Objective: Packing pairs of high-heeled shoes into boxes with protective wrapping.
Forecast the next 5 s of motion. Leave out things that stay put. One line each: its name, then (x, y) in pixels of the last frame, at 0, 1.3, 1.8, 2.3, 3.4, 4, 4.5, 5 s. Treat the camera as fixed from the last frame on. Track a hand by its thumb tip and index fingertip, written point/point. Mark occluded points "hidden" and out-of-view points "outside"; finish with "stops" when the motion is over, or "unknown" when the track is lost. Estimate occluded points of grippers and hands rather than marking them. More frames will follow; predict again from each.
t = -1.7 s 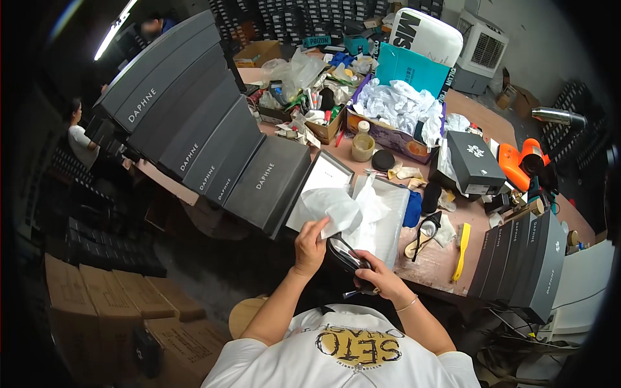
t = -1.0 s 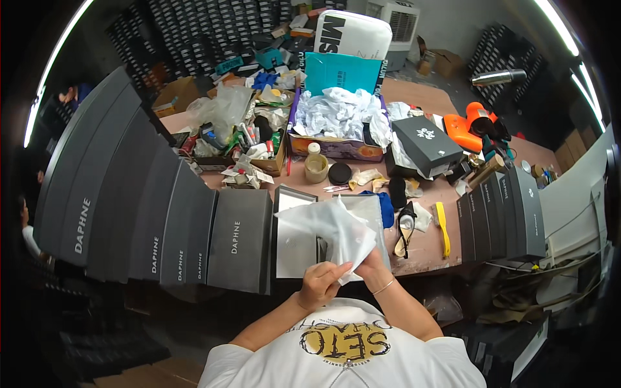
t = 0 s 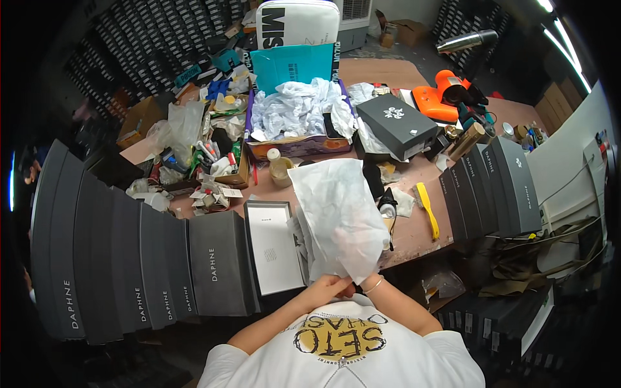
black high-heeled shoe: (388, 210) (388, 210) (388, 210) (388, 210) (371, 256) (362, 248) (390, 259) hidden
white shoe dust bag: (340, 218) (304, 193) (409, 244) (335, 240) (332, 267) stops
white shoe dust bag: (338, 243) (338, 243) (327, 258) (307, 114) (324, 207) (344, 210) (363, 220) (395, 221)
left hand: (349, 279)/(351, 283) (319, 236)/(305, 224) (332, 223)/(329, 215) (296, 142)/(312, 128) (320, 231)/(320, 229) (311, 221)/(312, 215) (373, 255)/(381, 242) (392, 262)/(407, 253)
right hand: (333, 253)/(332, 235) (387, 253)/(364, 249) (404, 260)/(402, 252) (332, 253)/(340, 240) (409, 280)/(382, 259) (380, 244)/(362, 246) (396, 244)/(386, 245) (396, 244)/(399, 231)

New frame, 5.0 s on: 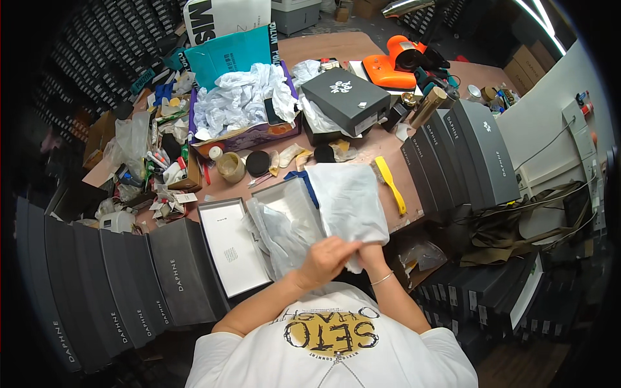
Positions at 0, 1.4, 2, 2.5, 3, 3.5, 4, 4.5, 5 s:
white shoe dust bag: (349, 204) (351, 194) (349, 194) (310, 208) (279, 227) (292, 223) (286, 226) hidden hidden
white foam sheet: (260, 229) (290, 213) (288, 223) (263, 218) hidden hidden hidden hidden hidden
translucent box lining paper: hidden hidden hidden hidden hidden (320, 225) (320, 219) (287, 229) hidden
grey shoebox base: (289, 223) (289, 223) (289, 223) (289, 223) (289, 223) (289, 223) (289, 223) (289, 223) (298, 250)
grey shoebox lid with white flower logo: (235, 246) (235, 246) (235, 246) (235, 246) (235, 246) (235, 246) (235, 246) (235, 246) (260, 219)
left hand: (347, 252)/(360, 242) (300, 269)/(298, 263) (311, 254)/(298, 240) (302, 220)/(322, 216) (260, 220)/(237, 198) (315, 237)/(289, 226) (302, 228)/(294, 223) (294, 273)/(286, 252) (292, 272)/(286, 258)
right hand: (354, 228)/(357, 214) (299, 253)/(292, 234) (365, 191)/(356, 179) (301, 269)/(278, 261) (300, 263)/(303, 229) (328, 238)/(329, 239) (349, 244)/(348, 244) (269, 223)/(265, 221) (276, 213)/(285, 199)

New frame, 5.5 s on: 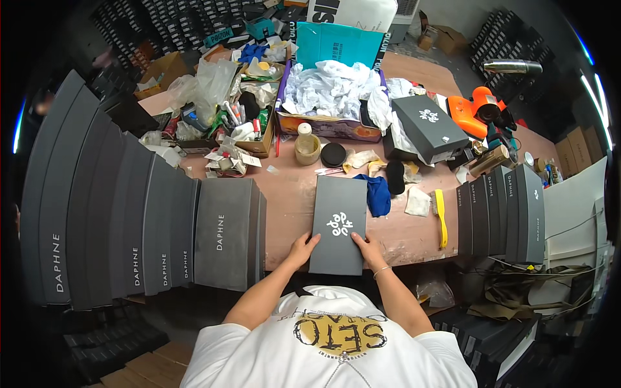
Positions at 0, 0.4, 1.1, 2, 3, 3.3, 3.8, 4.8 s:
grey shoebox base: (339, 229) (330, 239) (314, 239) (283, 361) (262, 374) (262, 374) (262, 374) hidden
grey shoebox lid with white flower logo: (339, 224) (351, 218) (296, 229) (278, 364) (260, 371) (260, 371) (260, 371) hidden
dusty grey DAPHNE shoebox: (228, 233) (228, 233) (228, 233) (228, 233) (323, 229) stops
blue cloth: (376, 194) (376, 194) (376, 194) (376, 194) (376, 194) (369, 203) (298, 217) (321, 240)
left hand: (321, 235)/(315, 234) (301, 237)/(329, 246) (303, 271)/(335, 268) (297, 368)/(294, 365) (312, 256)/(299, 247) (311, 257)/(298, 250) (295, 259)/(303, 254) (304, 256)/(299, 250)
right hand: (354, 234)/(355, 232) (412, 241)/(385, 233) (387, 214)/(375, 213) (312, 281)/(306, 275) (360, 217)/(365, 205) (373, 203)/(373, 193) (302, 221)/(294, 204) (332, 242)/(327, 227)

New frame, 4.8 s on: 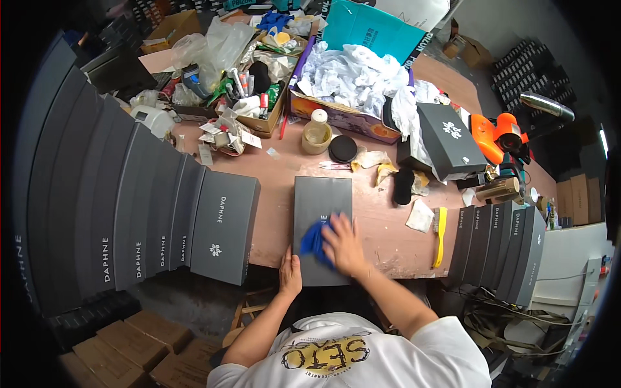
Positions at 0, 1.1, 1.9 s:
dusty grey DAPHNE shoebox: (323, 230) (341, 238) (333, 226)
blue cloth: (315, 242) (403, 227) (387, 173)
left hand: (294, 255)/(289, 244) (307, 245)/(335, 242) (300, 240)/(334, 238)
right hand: (326, 246)/(324, 228) (417, 220)/(401, 210) (385, 178)/(379, 167)

